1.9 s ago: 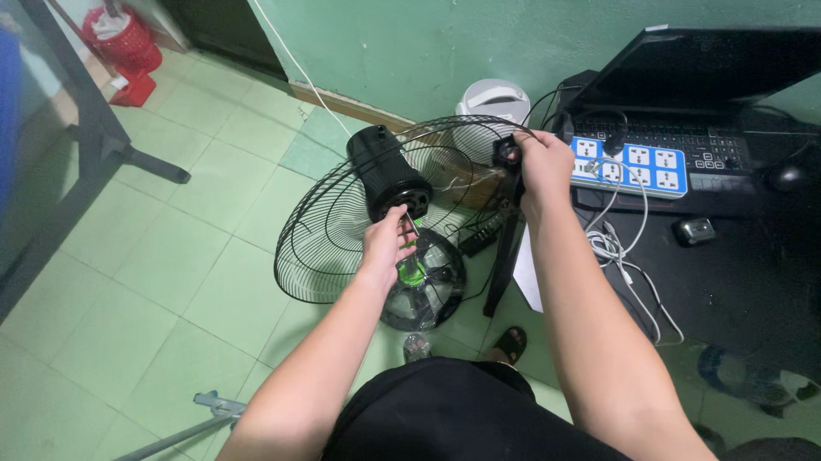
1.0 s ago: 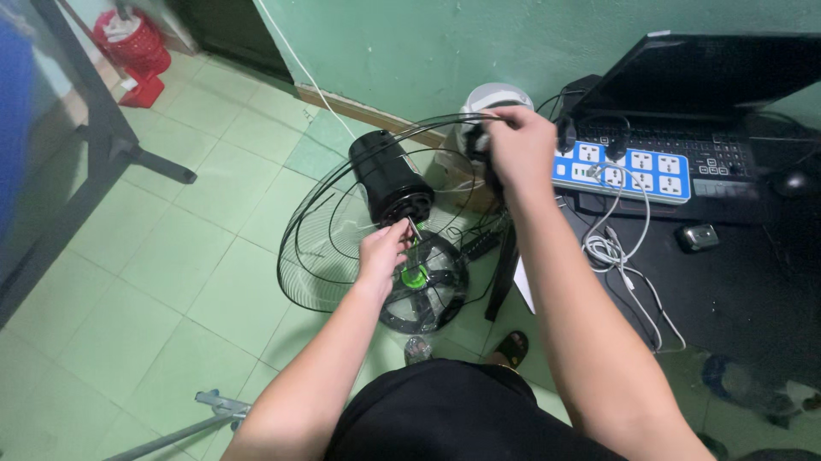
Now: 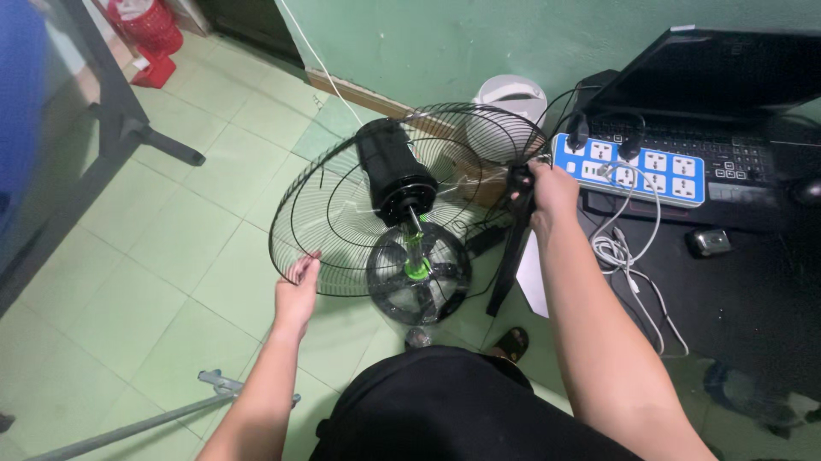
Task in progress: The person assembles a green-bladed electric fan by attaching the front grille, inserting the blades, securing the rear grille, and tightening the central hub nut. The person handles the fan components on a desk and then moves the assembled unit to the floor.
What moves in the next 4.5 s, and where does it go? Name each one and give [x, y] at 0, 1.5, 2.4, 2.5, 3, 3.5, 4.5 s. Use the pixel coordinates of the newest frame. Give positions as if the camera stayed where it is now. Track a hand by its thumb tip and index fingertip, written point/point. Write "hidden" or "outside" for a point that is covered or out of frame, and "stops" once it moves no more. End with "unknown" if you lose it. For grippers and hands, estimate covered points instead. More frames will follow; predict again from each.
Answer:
black plastic locking nut: [520, 182] [507, 219] hidden hidden hidden hidden [440, 232]
left hand: [316, 261]/[318, 255] [290, 240]/[294, 240] [287, 239]/[292, 236] [286, 241]/[290, 238] [289, 232]/[290, 234] [363, 254]/[351, 241] [400, 202]/[416, 215]
right hand: [532, 160]/[529, 164] [513, 197]/[512, 200] [421, 199]/[425, 217] [419, 197]/[422, 216] [420, 194]/[424, 217] [420, 193]/[422, 216] [439, 199]/[438, 197]

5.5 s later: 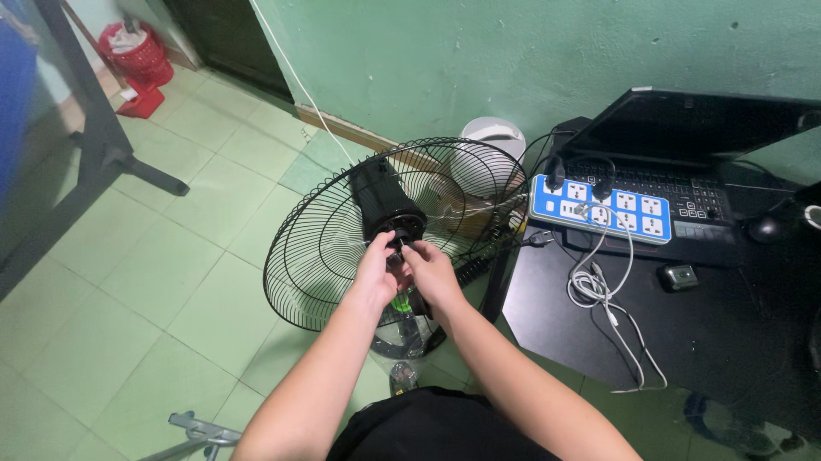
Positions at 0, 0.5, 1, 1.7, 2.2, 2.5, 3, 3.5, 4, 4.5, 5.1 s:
black plastic locking nut: [399, 250] [398, 250] [396, 251] [423, 261] [432, 264] [474, 239] [438, 192] [440, 199] [467, 274] [416, 283] [411, 290]
left hand: [390, 232]/[404, 246] [389, 236]/[402, 245] [384, 236]/[401, 247] [396, 234]/[407, 245] [398, 230]/[409, 241] [400, 232]/[407, 243] [407, 234]/[407, 245] [417, 239]/[404, 254] [404, 240]/[409, 243] [402, 242]/[413, 245] [406, 249]/[416, 246]
right hand: [406, 248]/[408, 244] [411, 241]/[413, 247] [409, 240]/[410, 249] [430, 244]/[426, 252] [440, 240]/[425, 245] [488, 200]/[460, 207] [433, 151]/[405, 145] [444, 168]/[411, 159] [457, 234]/[452, 253] [404, 252]/[400, 271] [409, 263]/[400, 267]

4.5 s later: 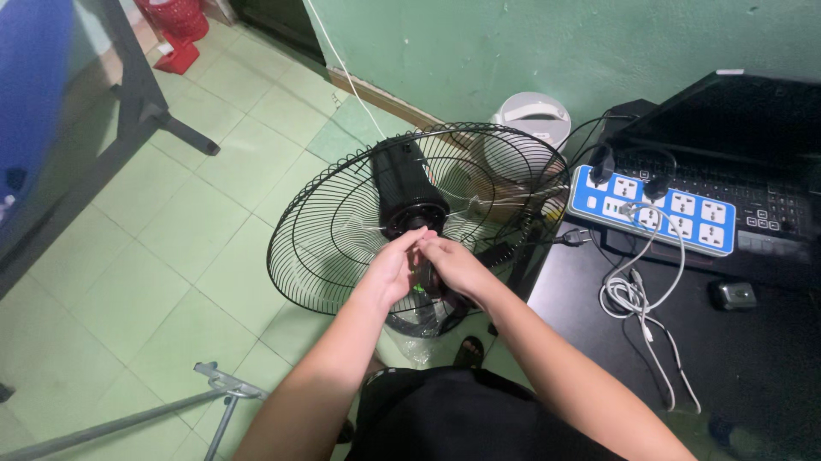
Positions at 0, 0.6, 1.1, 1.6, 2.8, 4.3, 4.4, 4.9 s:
black wire fan grille: [416, 222] [417, 228] [417, 240] [414, 242] [410, 234] stops
black plastic locking nut: [432, 275] [426, 282] [423, 289] [442, 291] [411, 249] [410, 238] stops
left hand: [420, 229]/[433, 233] [424, 237]/[435, 234] [421, 250]/[432, 242] [411, 246]/[427, 244] [403, 232]/[417, 235] [395, 230]/[420, 245] [395, 232]/[419, 247] [396, 230]/[416, 240]
right hand: [421, 241]/[416, 260] [426, 253]/[416, 255] [422, 262]/[415, 262] [445, 261]/[431, 274] [421, 248]/[418, 252] [420, 233]/[421, 237] stops

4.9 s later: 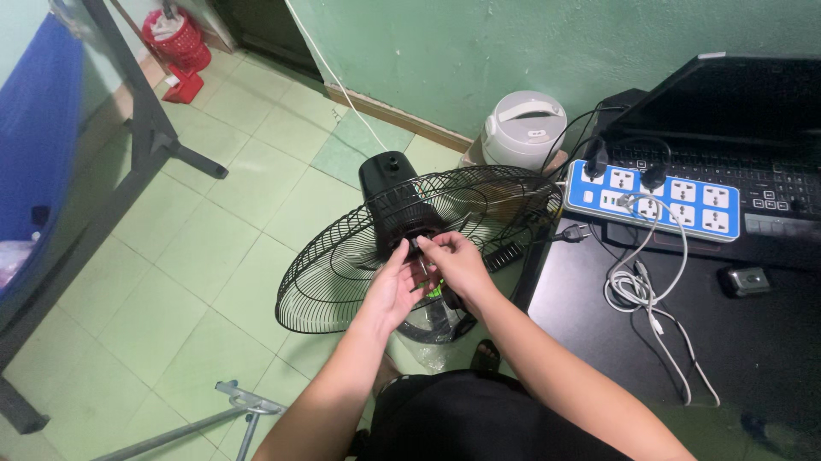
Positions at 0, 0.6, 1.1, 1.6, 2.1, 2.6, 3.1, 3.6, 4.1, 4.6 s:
left hand: [401, 243]/[422, 251] [400, 248]/[414, 252] [399, 245]/[409, 252] [396, 245]/[404, 251] [402, 244]/[403, 251] [409, 243]/[415, 249] [400, 246]/[411, 252] [401, 243]/[416, 254] stops
right hand: [422, 239]/[429, 245] [427, 237]/[421, 261] [431, 233]/[419, 260] [430, 234]/[419, 262] [424, 234]/[422, 255] [427, 235]/[426, 257] [430, 233]/[429, 255] [434, 236]/[436, 248] [433, 237]/[438, 246] [438, 258]/[434, 233]

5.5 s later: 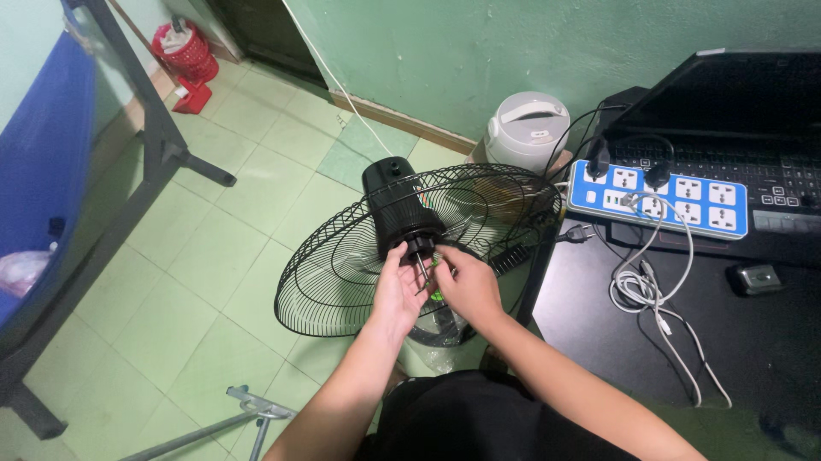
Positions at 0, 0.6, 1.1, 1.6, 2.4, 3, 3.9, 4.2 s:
right hand: [439, 262]/[438, 242] [439, 265]/[437, 235] [440, 265]/[437, 239] [440, 263]/[435, 243] [441, 263]/[440, 245] [433, 272]/[428, 235] [420, 248]/[433, 249] [432, 238]/[435, 260]

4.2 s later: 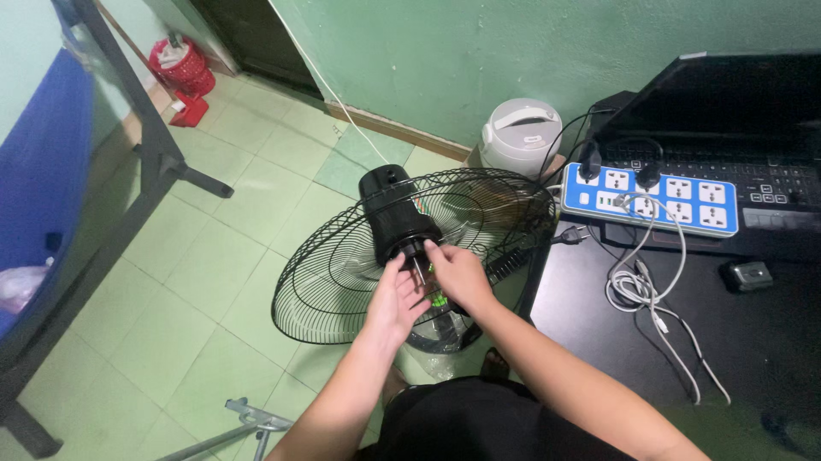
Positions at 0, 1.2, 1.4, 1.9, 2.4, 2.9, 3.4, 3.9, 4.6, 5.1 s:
right hand: [429, 244]/[433, 266] [410, 247]/[423, 273] [428, 239]/[427, 271] [418, 240]/[427, 262] [426, 237]/[426, 262] [420, 243]/[431, 267] [423, 240]/[428, 267] [427, 243]/[425, 265] [414, 251]/[438, 264] [421, 245]/[437, 257]

